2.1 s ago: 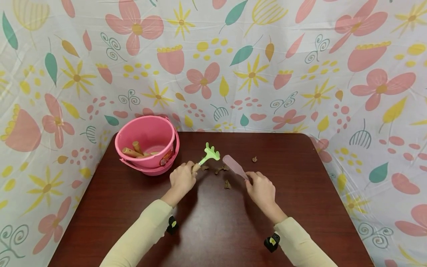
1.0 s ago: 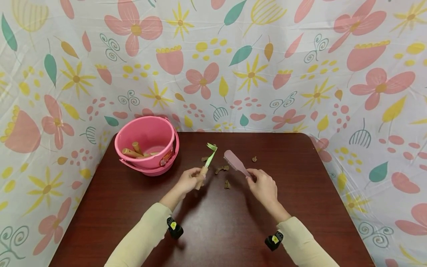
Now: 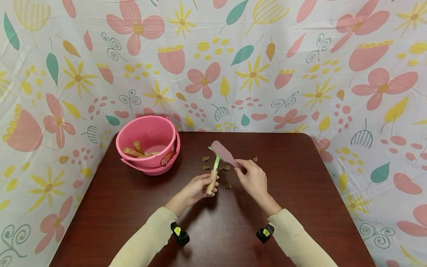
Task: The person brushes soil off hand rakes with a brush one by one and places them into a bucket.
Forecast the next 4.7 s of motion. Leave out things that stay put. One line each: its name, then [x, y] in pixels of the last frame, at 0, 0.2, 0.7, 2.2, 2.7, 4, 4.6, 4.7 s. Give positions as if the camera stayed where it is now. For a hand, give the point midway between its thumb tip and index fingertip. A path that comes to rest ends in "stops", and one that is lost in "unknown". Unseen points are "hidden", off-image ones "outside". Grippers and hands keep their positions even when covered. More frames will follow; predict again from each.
pink brush with white bristles: [230, 158] [230, 159] [231, 159] [242, 159] [236, 157] [235, 160] stops
left hand: [223, 178] [223, 177] [224, 177] [215, 177] [213, 180] stops
right hand: [243, 164] [242, 165] [244, 165] [257, 165] [250, 163] [249, 166] stops

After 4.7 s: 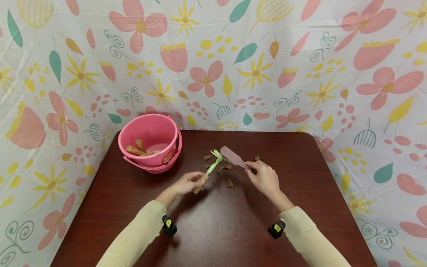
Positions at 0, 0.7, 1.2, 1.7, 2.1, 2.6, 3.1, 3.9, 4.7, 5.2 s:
green hand rake with wooden handle: [210, 170] [208, 169] [206, 167] [204, 167] [201, 164] [197, 156] [184, 145] [159, 133] [149, 128] [153, 134]
pink brush with white bristles: [237, 160] [242, 161] [244, 161] [247, 162] [250, 163] [251, 163] [252, 163] [251, 165] stops
left hand: [213, 180] [212, 179] [209, 177] [205, 174] [202, 170] [195, 159] [179, 147] [155, 133] [144, 127] [153, 133]
right hand: [252, 167] [257, 167] [260, 167] [263, 168] [265, 169] [267, 169] [267, 170] [267, 171] stops

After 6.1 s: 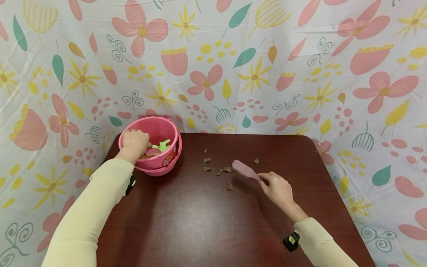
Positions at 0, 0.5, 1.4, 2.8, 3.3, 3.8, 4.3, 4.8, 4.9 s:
pink brush with white bristles: [250, 172] [250, 172] [254, 171] [258, 167] [262, 168] [263, 169] [271, 167] [271, 171] [272, 171]
left hand: [154, 144] [153, 147] [147, 148] [170, 151] [176, 153] stops
right hand: [265, 178] [266, 179] [270, 178] [274, 177] [279, 176] [278, 176] [283, 174] [287, 175] [288, 175]

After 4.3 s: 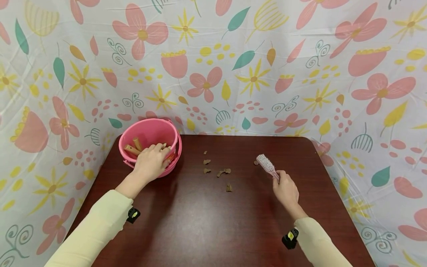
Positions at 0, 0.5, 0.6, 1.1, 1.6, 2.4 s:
right hand: [283, 175] [286, 176] [287, 177] [287, 180] [287, 181] [287, 184]

